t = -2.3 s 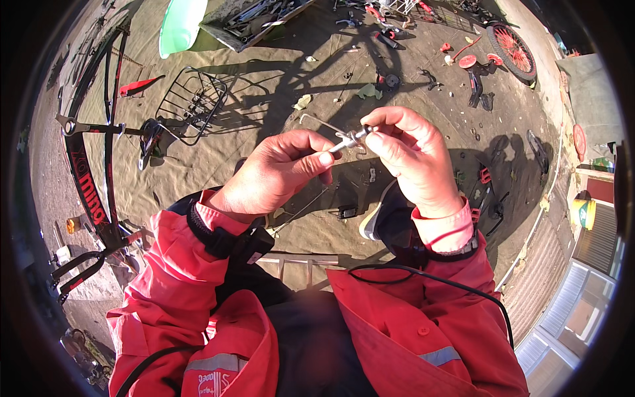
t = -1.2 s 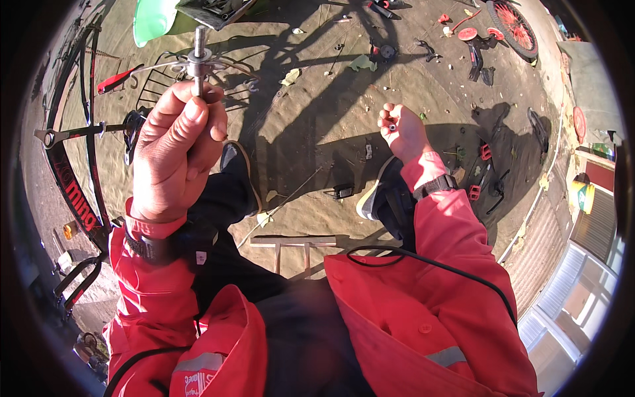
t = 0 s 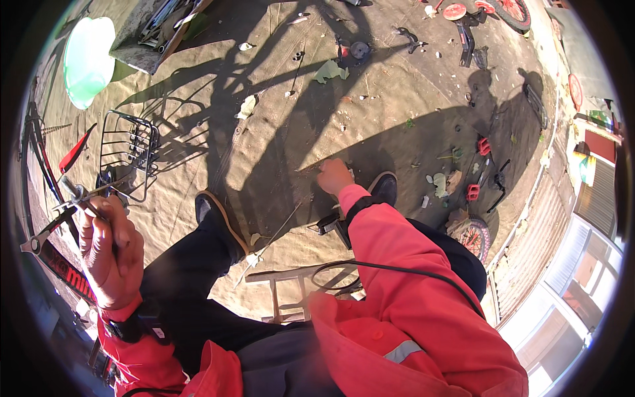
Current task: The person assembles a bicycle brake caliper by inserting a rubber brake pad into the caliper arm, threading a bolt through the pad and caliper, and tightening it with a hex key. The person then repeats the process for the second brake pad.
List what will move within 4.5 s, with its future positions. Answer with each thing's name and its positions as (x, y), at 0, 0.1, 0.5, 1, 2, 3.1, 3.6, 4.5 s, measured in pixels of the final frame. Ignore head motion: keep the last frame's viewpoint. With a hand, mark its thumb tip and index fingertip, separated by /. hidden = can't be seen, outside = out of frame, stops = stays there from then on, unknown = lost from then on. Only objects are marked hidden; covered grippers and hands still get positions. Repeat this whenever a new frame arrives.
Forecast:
silver pivot bolt with wire spring: (79, 198) (80, 191) (92, 172) (113, 140) (122, 126) (110, 182) (141, 263) (188, 296)
black Y-shaped brake caliper arm: (411, 40) (411, 40) (411, 40) (411, 40) (401, 33) (424, 16) (462, 14) (348, 320)
left hand: (96, 218)/(103, 201) (97, 213)/(104, 197) (105, 187)/(110, 171) (115, 161)/(121, 146) (125, 138)/(135, 129) (118, 205)/(127, 190) (139, 292)/(148, 274) (184, 313)/(195, 303)
right hand: (321, 174)/(325, 170) (321, 174)/(325, 170) (332, 142)/(337, 143) (371, 76)/(380, 62) (389, 46)/(391, 40) (434, 19)/(428, 15) (506, 41)/(496, 19) (396, 254)/(403, 255)

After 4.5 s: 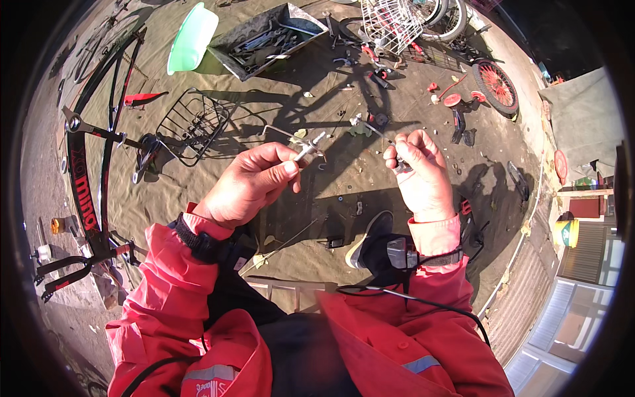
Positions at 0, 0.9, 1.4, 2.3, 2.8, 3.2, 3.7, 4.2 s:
silver pivot bolt with wire spring: (309, 148) (310, 146) (322, 154) (322, 153) (322, 153) (320, 150) (319, 158) (318, 161)
black Y-shaped brake caliper arm: (395, 151) (403, 149) (400, 146) (379, 159) (360, 164) (351, 174) (334, 186) (336, 186)
left hand: (292, 162)/(299, 163) (296, 161)/(301, 164) (304, 168)/(312, 172) unknown
right hand: (408, 143)/(410, 144) (419, 163)/(403, 127) (415, 167)/(403, 123) (396, 187)/(390, 140) (387, 188)/(377, 151) (376, 191)/(360, 167) (372, 176)/(359, 158) (367, 163)/(348, 151)

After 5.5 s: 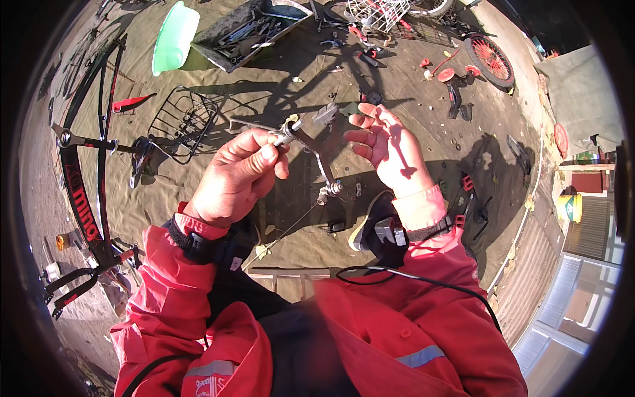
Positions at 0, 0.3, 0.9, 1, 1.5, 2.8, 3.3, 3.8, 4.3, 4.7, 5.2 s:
silver pivot bolt with wire spring: (286, 135) (284, 134) (282, 133) (271, 129) (162, 116) (174, 83) (176, 101) (225, 130) (260, 146) stops
black Y-shaped brake caliper arm: (314, 147) (313, 146) (313, 144) (301, 139) (205, 133) (193, 105) (204, 122) (262, 140) (290, 159) (286, 159) (287, 163)
black C-shaped brake caliper arm: (361, 97) (361, 97) (361, 97) (361, 97) (361, 97) (362, 98) (375, 88) (381, 57) (400, 65) (411, 74) (390, 74)
right hand: (382, 107)/(361, 110) (377, 111)/(355, 112) (384, 108)/(363, 106) (414, 98)/(395, 93) (392, 111)/(393, 106) (357, 114)/(357, 113) (375, 92)/(372, 85) (387, 50)/(380, 35) (423, 66)/(400, 32) (445, 67)/(419, 36) (436, 64)/(399, 28)

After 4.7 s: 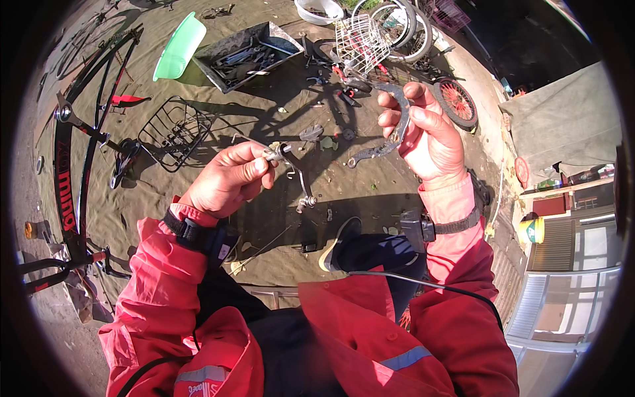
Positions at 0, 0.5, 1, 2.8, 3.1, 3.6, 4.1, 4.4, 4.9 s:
black C-shaped brake caliper arm: (405, 113) (399, 111) (390, 105) (286, 141) (280, 151) (281, 156) (280, 155) (278, 152) (274, 158)
right hand: (420, 110)/(406, 90) (415, 109)/(396, 85) (402, 99)/(380, 81) (293, 136)/(278, 143) (286, 148)/(270, 157) (283, 154)/(267, 164) (284, 155)/(268, 166) (281, 151)/(267, 163) (277, 155)/(262, 166)

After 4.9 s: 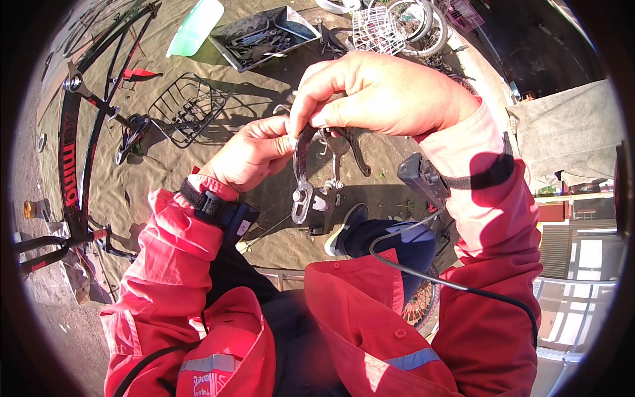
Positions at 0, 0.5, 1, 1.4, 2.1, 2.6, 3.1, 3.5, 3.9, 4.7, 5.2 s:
silver pivot bolt with wire spring: hidden hidden hidden hidden (313, 146) (322, 143) (327, 153) (329, 152) (318, 132) (345, 118) (369, 132)
black Y-shaped brake caliper arm: (336, 146) (337, 142) (337, 146) (338, 151) (340, 166) (340, 161) (346, 172) (338, 176) (343, 155) (367, 142) (390, 152)
black C-shaped brake caliper arm: (310, 130) (307, 127) (301, 131) (300, 136) (317, 150) (330, 149) (334, 159) (351, 163) (421, 122) (398, 137) (406, 128)
left hand: (293, 141)/(302, 138) (292, 138)/(301, 137) (296, 136)/(304, 135) (297, 137)/(308, 134) (302, 146)/(310, 150) (305, 144)/(312, 146) (312, 149)/(317, 155) (313, 151)/(317, 159) (302, 136)/(311, 142) (332, 126)/(343, 134) (358, 138)/(371, 147)
right hand: (320, 125)/(303, 135) (319, 122)/(302, 130) (309, 127)/(296, 133) (313, 128)/(299, 129) (349, 152)/(326, 138) (351, 145)/(340, 132) (355, 155)/(347, 146) (369, 157)/(360, 145) (435, 156)/(425, 137) (378, 142)/(371, 123) (389, 158)/(376, 130)

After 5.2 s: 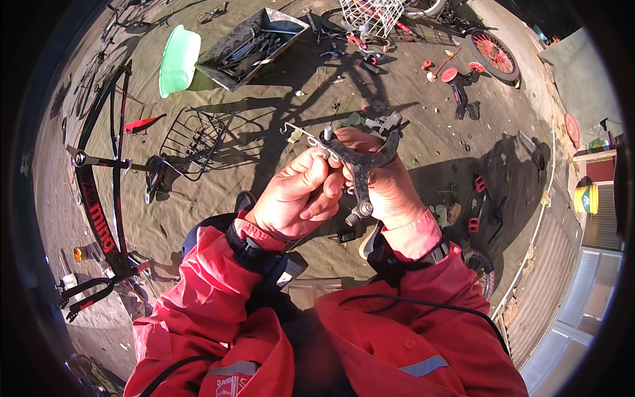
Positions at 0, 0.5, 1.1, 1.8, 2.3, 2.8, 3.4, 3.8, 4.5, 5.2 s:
silver pivot bolt with wire spring: (325, 145) (344, 167) (375, 137) (386, 139) (368, 150) (354, 152) (424, 142) (490, 172) (511, 173) (521, 195)
black Y-shaped brake caliper arm: (362, 163) (382, 175) (409, 154) (419, 155) (402, 162) (388, 163) (451, 163) (507, 184) (517, 163) (531, 179)
black C-shaped brake caliper arm: (378, 124) (377, 121) (412, 116) (418, 118) (407, 118) (397, 119) (452, 130) (507, 150) (512, 154) (523, 171)
small dark nut: hidden hidden hidden (263, 148) (275, 138) (290, 138) (250, 138) hidden hidden hidden
left hand: (312, 157)/(331, 165) (329, 172)/(344, 178) (265, 166)/(270, 146) (257, 150)/(262, 137) (268, 143)/(266, 125) (287, 147)/(276, 122) (246, 138)/(249, 132) (339, 163)/(333, 163) (346, 185)/(343, 183) (344, 185)/(345, 182)
right hand: (355, 176)/(338, 137) (349, 180)/(342, 158) (381, 150)/(375, 130) (388, 151)/(385, 135) (375, 157)/(369, 142) (364, 156)/(358, 142) (428, 158)/(423, 138) (487, 175)/(481, 160) (499, 184)/(504, 178) (512, 195)/(516, 201)

